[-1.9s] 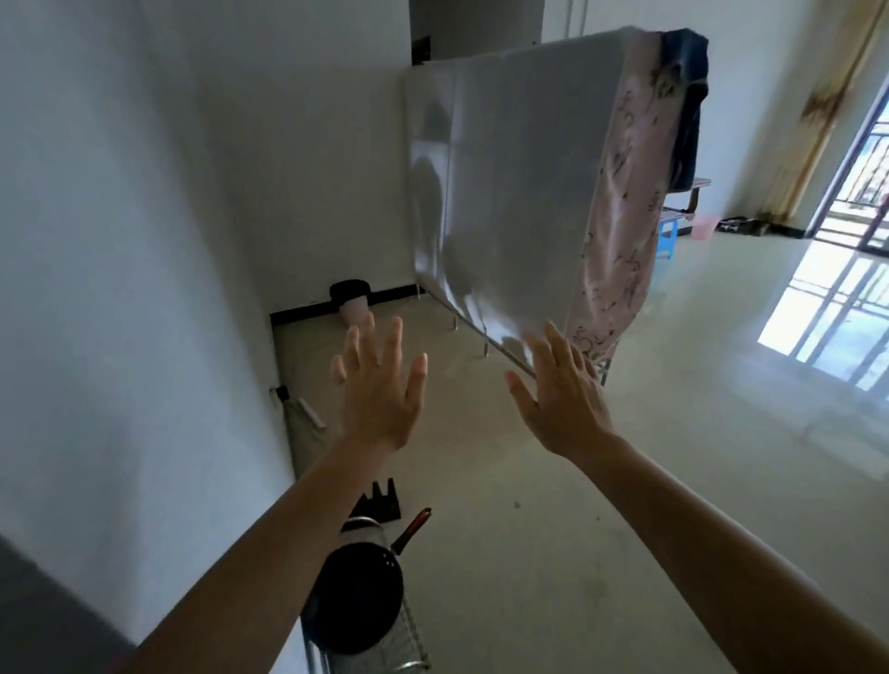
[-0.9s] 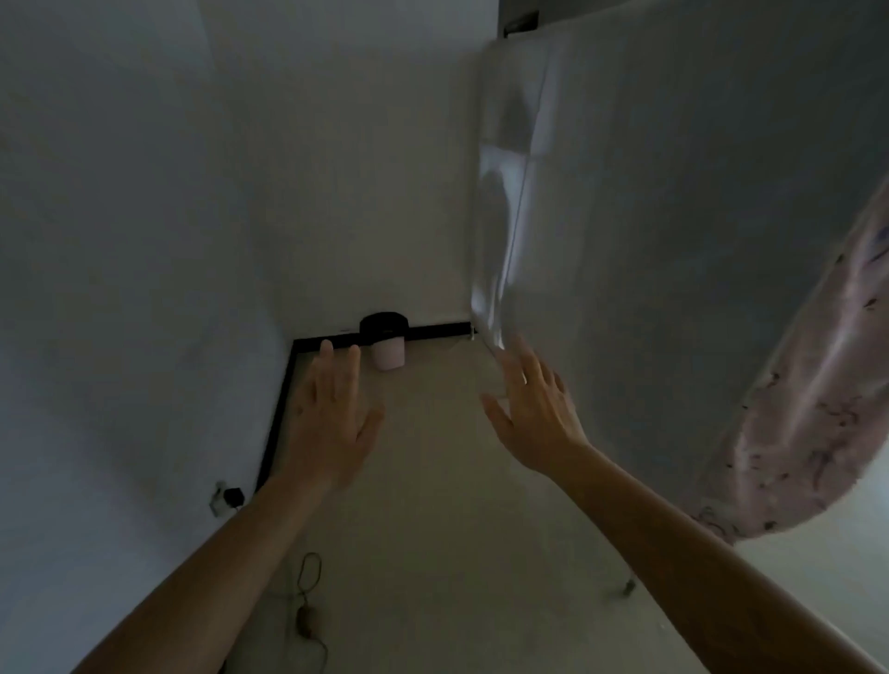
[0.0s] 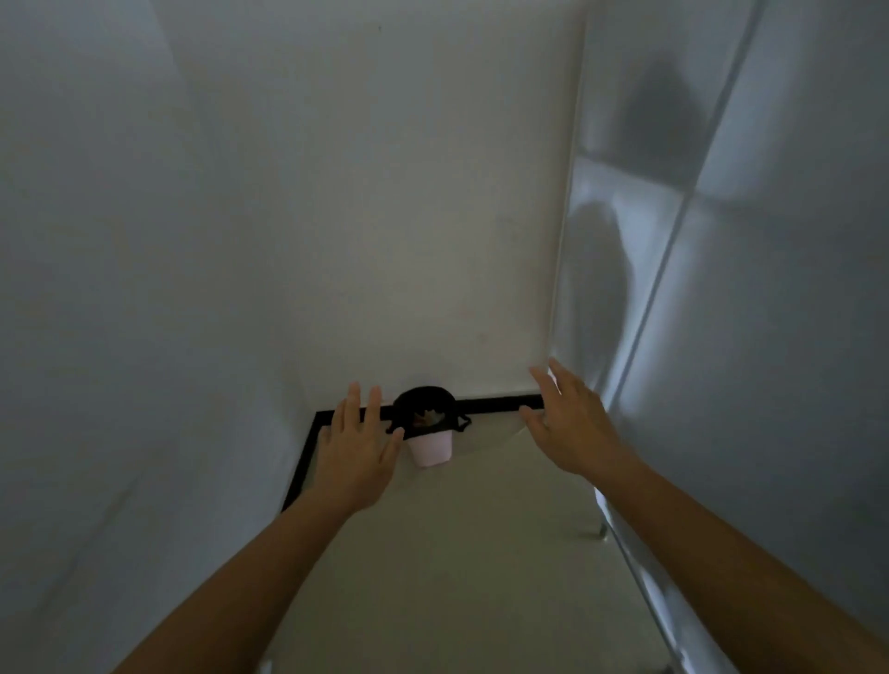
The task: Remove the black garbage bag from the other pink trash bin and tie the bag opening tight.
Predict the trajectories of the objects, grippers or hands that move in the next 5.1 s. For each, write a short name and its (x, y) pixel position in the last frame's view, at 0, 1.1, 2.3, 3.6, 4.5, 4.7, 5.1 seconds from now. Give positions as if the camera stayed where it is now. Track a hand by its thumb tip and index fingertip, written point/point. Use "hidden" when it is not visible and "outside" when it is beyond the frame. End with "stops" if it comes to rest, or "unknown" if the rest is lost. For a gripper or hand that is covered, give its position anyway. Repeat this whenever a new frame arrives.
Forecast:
black garbage bag: (426, 411) (426, 411) (419, 403) (396, 346) (469, 366) (479, 401) (486, 425)
left hand: (399, 428)/(372, 386) (385, 329)/(369, 335) (390, 405)/(390, 408) (370, 335)/(369, 331) (452, 364)/(445, 348) (464, 398)/(460, 380) (477, 414)/(459, 398)
right hand: (526, 405)/(538, 369) (458, 322)/(469, 319) (441, 412)/(445, 414) (431, 334)/(430, 337) (504, 353)/(505, 356) (513, 394)/(514, 395) (504, 419)/(531, 419)

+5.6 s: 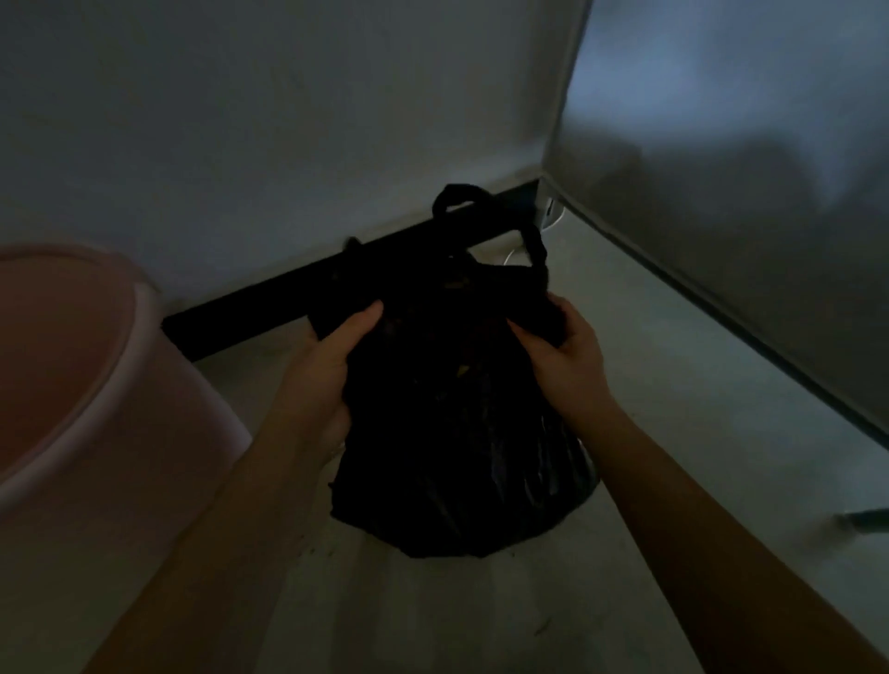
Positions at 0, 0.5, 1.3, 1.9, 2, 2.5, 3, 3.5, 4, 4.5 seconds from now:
black garbage bag: (456, 410) (448, 425) (445, 502) (437, 489) (437, 498) (434, 519) (450, 517) (431, 494) (428, 503) (427, 504)
left hand: (388, 310)/(396, 294) (320, 268)/(356, 297) (391, 410)/(368, 426) (377, 421)/(393, 408) (400, 431)/(395, 435) (405, 425)/(370, 485) (410, 426)/(458, 448) (365, 387)/(382, 401) (403, 394)/(407, 428) (334, 370)/(336, 421)
right hand: (504, 317)/(516, 299) (530, 307)/(523, 301) (492, 439)/(502, 460) (507, 400)/(495, 413) (486, 412)/(475, 421) (478, 456)/(458, 438) (499, 337)/(496, 359) (458, 493)/(450, 484) (466, 429)/(453, 417) (461, 462)/(445, 476)

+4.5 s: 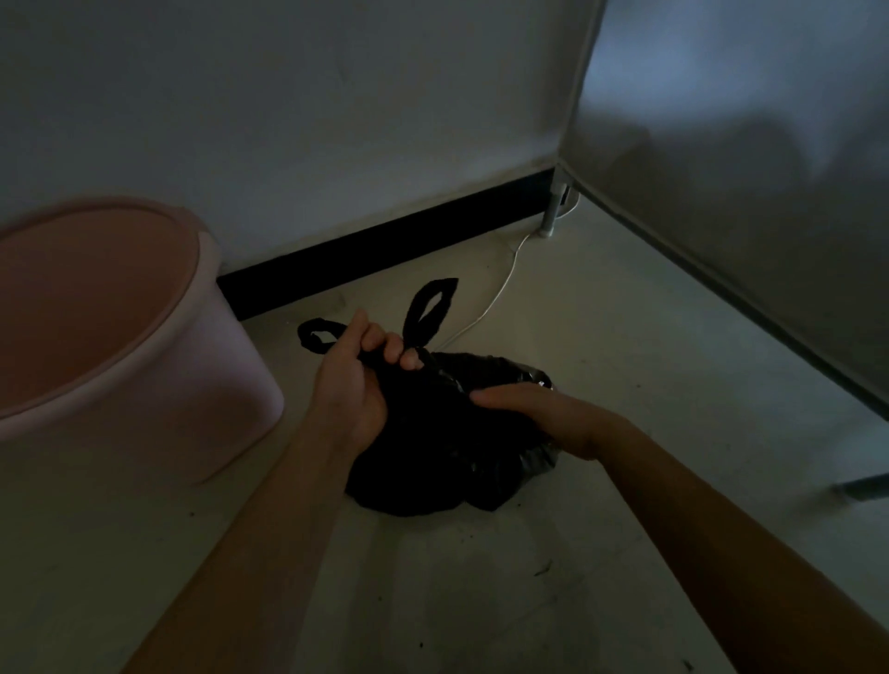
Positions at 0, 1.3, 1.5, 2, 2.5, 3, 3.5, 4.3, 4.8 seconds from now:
black garbage bag: (444, 434) (454, 395) (453, 396) (462, 376) (445, 416) (449, 416) (444, 424) (452, 425) (462, 430)
left hand: (367, 313)/(369, 354) (369, 285)/(377, 355) (379, 279)/(399, 346) (439, 294)/(455, 295) (401, 353)/(419, 380) (403, 332)/(418, 352) (419, 341)/(430, 342) (422, 328)/(417, 356) (410, 294)/(471, 371)
right hand: (476, 400)/(461, 414) (552, 277)/(527, 280) (502, 315)/(512, 333) (524, 309)/(518, 312) (488, 347)/(491, 367) (479, 373)/(487, 384) (463, 386)/(472, 381) (457, 385)/(471, 395) (486, 298)/(470, 309)

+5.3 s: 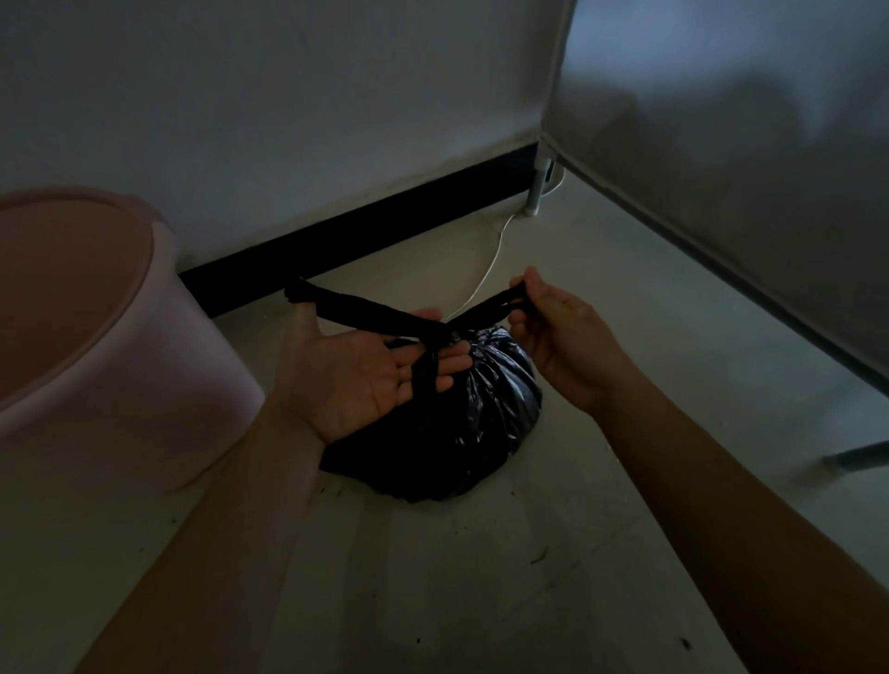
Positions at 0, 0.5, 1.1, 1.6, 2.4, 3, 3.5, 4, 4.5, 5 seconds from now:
black garbage bag: (442, 417) (436, 413) (432, 412) (423, 418) (422, 435) (432, 435) (433, 435) (430, 420) (432, 419) (441, 425)
left hand: (321, 279)/(444, 320) (389, 345)/(427, 318) (412, 335)/(431, 325) (347, 312)/(378, 321) (405, 336)/(412, 361) (368, 339)/(408, 340) (402, 335)/(432, 349) (372, 315)/(371, 350) (416, 376)/(369, 355) (394, 362)/(375, 362)
right hand: (526, 277)/(504, 291) (530, 283)/(504, 283) (476, 340)/(454, 311) (440, 342)/(450, 327) (435, 374)/(431, 363) (547, 232)/(526, 244) (452, 301)/(443, 309) (484, 377)/(466, 382) (497, 382)/(482, 381) (457, 391)/(453, 379)

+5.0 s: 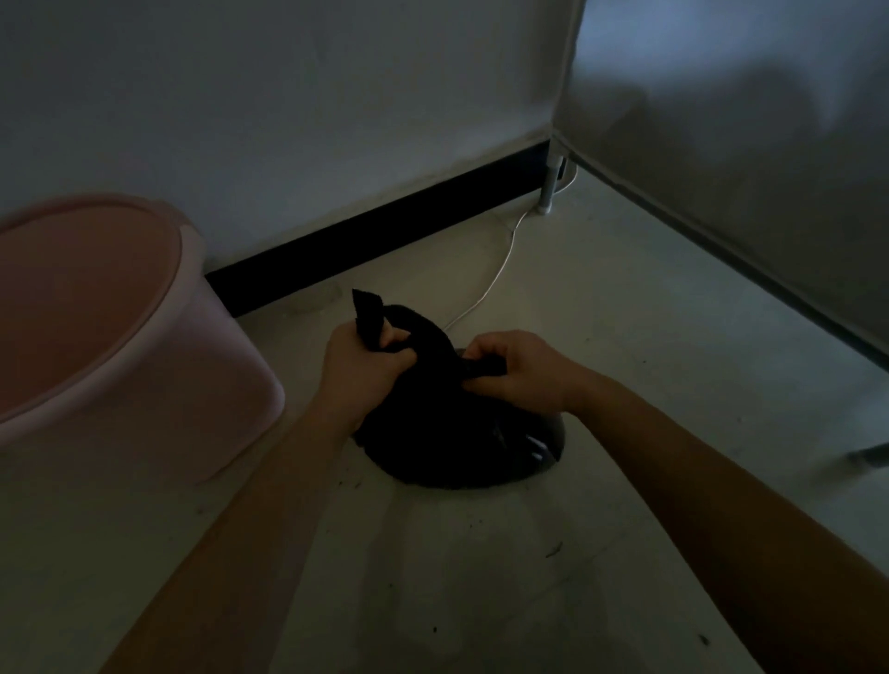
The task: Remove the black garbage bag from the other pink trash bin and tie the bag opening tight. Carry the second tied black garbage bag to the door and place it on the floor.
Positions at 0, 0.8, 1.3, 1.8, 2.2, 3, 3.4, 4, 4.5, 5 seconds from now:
black garbage bag: (456, 417) (449, 422) (453, 421) (457, 426) (460, 420) (458, 420) (423, 423) hidden hidden hidden
left hand: (409, 356)/(390, 355) (416, 332)/(428, 342) (423, 363)/(397, 354) (439, 352)/(411, 351) (392, 360)/(363, 374) (407, 387)/(410, 389) (329, 378)/(343, 390) unknown
right hand: (470, 384)/(467, 372) (452, 371)/(467, 392) (476, 343)/(494, 317) (464, 343)/(451, 328) (508, 345)/(509, 343) (489, 378)/(506, 357) (475, 354)/(489, 335) unknown

